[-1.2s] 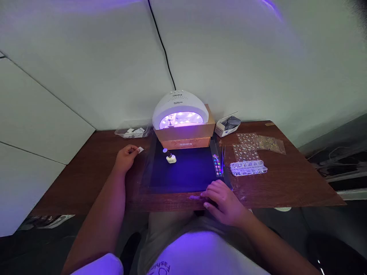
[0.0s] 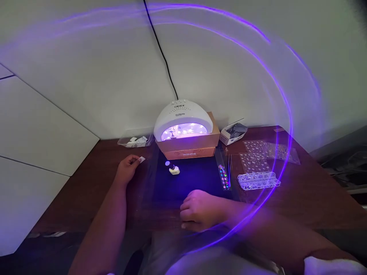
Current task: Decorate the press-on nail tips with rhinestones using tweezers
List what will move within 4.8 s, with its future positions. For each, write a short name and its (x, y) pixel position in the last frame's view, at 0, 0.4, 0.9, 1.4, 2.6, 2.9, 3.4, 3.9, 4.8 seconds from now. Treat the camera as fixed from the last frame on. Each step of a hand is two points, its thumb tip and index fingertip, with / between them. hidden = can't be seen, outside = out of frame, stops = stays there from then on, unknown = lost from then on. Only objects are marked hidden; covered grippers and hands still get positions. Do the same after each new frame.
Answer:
wooden holder strip with press-on nail tips: (173, 134) (173, 134) (173, 134) (173, 134) (188, 137) (190, 137) (210, 179) (204, 194) (200, 194)
right hand: (181, 229)/(189, 222) (180, 227)/(184, 223) (188, 169)/(189, 165) (173, 140)/(186, 136) (185, 137)/(193, 137) (192, 140)/(197, 140) (223, 192)/(229, 195) (217, 205)/(220, 203) (215, 199)/(216, 196)

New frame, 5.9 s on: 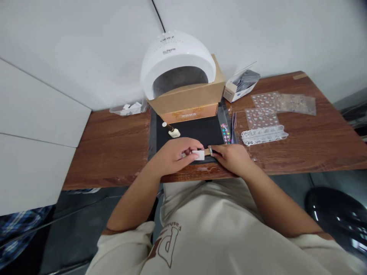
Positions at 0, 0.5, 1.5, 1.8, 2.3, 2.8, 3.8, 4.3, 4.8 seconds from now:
small white wipe pad: (198, 155) (210, 151) (210, 150) (208, 141) (209, 149) (209, 151) (209, 150) (205, 146) (202, 151)
wooden holder strip with press-on nail tips: (205, 153) (203, 154) (204, 154) (197, 153) (199, 154) (203, 154) (200, 154) (197, 153) (197, 154)
left hand: (198, 156)/(202, 151) (213, 149)/(214, 153) (213, 150)/(213, 152) (207, 142)/(211, 145) (211, 149)/(212, 151) (212, 150)/(213, 152) (211, 148)/(212, 150) (206, 144)/(208, 147) (205, 149)/(206, 152)
right hand: (213, 153)/(209, 148) (213, 153)/(214, 153) (212, 154)/(214, 154) (212, 152)/(211, 149) (212, 151)/(210, 152) (213, 150)/(212, 155) (212, 151)/(211, 154) stops

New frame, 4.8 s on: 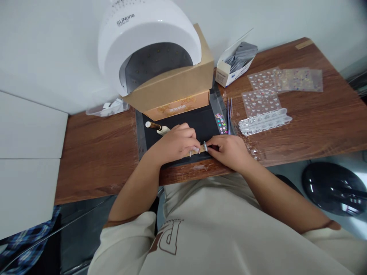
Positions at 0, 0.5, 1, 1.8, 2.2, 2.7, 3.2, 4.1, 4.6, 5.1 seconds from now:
small white wipe pad: (196, 149) (198, 152) (195, 146) (193, 146) (187, 139) (187, 138) (190, 140) (191, 139) (197, 141) (195, 139)
wooden holder strip with press-on nail tips: (192, 153) (192, 153) (192, 152) (192, 152) (190, 152) (191, 152) (191, 152) (199, 142) stops
left hand: (199, 147)/(201, 150) (200, 151)/(201, 153) (196, 144)/(198, 147) (196, 144)/(197, 146) (188, 139)/(191, 142) (191, 138)/(192, 134) (195, 141)/(196, 136) (193, 141)/(193, 139) (199, 142)/(199, 144) (197, 136)/(198, 139)
right hand: (208, 147)/(205, 147) (209, 147)/(205, 148) (209, 147)/(205, 148) (208, 147)/(205, 147) (208, 146)/(205, 146) (213, 160)/(209, 156) (201, 174)/(199, 155) (207, 170)/(206, 153) (196, 167)/(196, 144) (195, 165)/(196, 142)

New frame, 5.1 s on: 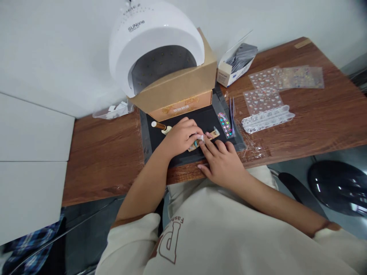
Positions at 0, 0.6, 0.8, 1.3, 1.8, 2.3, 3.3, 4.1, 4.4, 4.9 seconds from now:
small white wipe pad: (200, 137) (201, 138) (199, 135) (193, 138) (194, 143) (194, 144) (195, 144) (192, 137) (186, 139) (187, 146)
left hand: (201, 135)/(202, 137) (201, 134)/(202, 138) (200, 132)/(200, 135) (194, 136)/(194, 139) (195, 140)/(197, 143) (196, 142)/(198, 144) (196, 140)/(197, 143) (192, 134)/(194, 137) (186, 138)/(188, 139) (186, 144)/(189, 146)
right hand: (200, 164)/(200, 141) (199, 164)/(200, 141) (199, 164)/(200, 141) (204, 170)/(203, 150) (197, 170)/(196, 149) (194, 168)/(194, 146) (194, 168)/(194, 147) (195, 170)/(194, 148) (201, 177)/(197, 156) (191, 172)/(188, 151)

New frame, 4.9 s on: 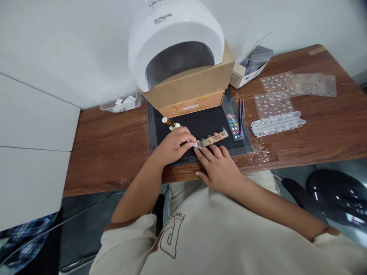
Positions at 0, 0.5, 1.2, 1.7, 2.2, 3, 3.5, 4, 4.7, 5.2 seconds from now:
small white wipe pad: (194, 144) (197, 147) (197, 147) (194, 146) (188, 145) (146, 132) (141, 123) (138, 115) stops
iridescent purple tweezers: (241, 118) (241, 118) (241, 118) (241, 118) (241, 118) (241, 118) (241, 118) (241, 118) (237, 110) (245, 96)
left hand: (195, 142)/(197, 144) (197, 145)/(198, 147) (197, 146)/(198, 148) (194, 143)/(194, 145) (189, 143)/(190, 146) (144, 137)/(137, 127) (139, 129)/(129, 118) (137, 117)/(126, 114) (136, 112)/(126, 111) (137, 115)/(129, 111)
right hand: (196, 171)/(194, 149) (196, 170)/(195, 150) (196, 170)/(195, 149) (196, 170)/(195, 149) (196, 170)/(194, 149) (196, 171)/(194, 149) (204, 174)/(200, 155) (231, 170)/(230, 169) (236, 111)/(242, 107) (239, 100)/(245, 103)

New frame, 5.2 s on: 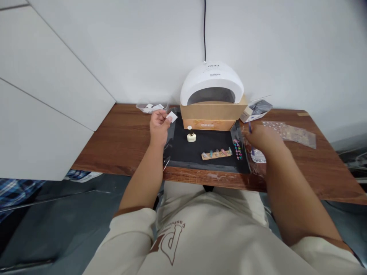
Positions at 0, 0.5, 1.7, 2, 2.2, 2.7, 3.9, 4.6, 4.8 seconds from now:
small white wipe pad: (171, 117) (176, 121) (226, 171) (230, 172) (233, 175) (232, 179) (225, 168) (156, 131) (148, 119)
iridescent purple tweezers: (250, 128) (248, 134) (235, 178) (237, 178) (240, 178) (237, 183) (233, 168) (255, 163) (269, 164)
left hand: (172, 117)/(164, 114) (178, 122)/(169, 116) (226, 175)/(221, 173) (228, 180)/(227, 177) (229, 184)/(233, 179) (231, 185)/(230, 185) (228, 171)/(221, 170) (158, 129)/(152, 135) (149, 117)/(146, 119)
right hand: (246, 129)/(249, 133) (248, 144)/(253, 145) (235, 183)/(235, 187) (236, 182)/(235, 183) (239, 181)/(238, 183) (237, 185)/(237, 185) (237, 172)/(235, 172) (253, 168)/(256, 166) (261, 168)/(265, 167)

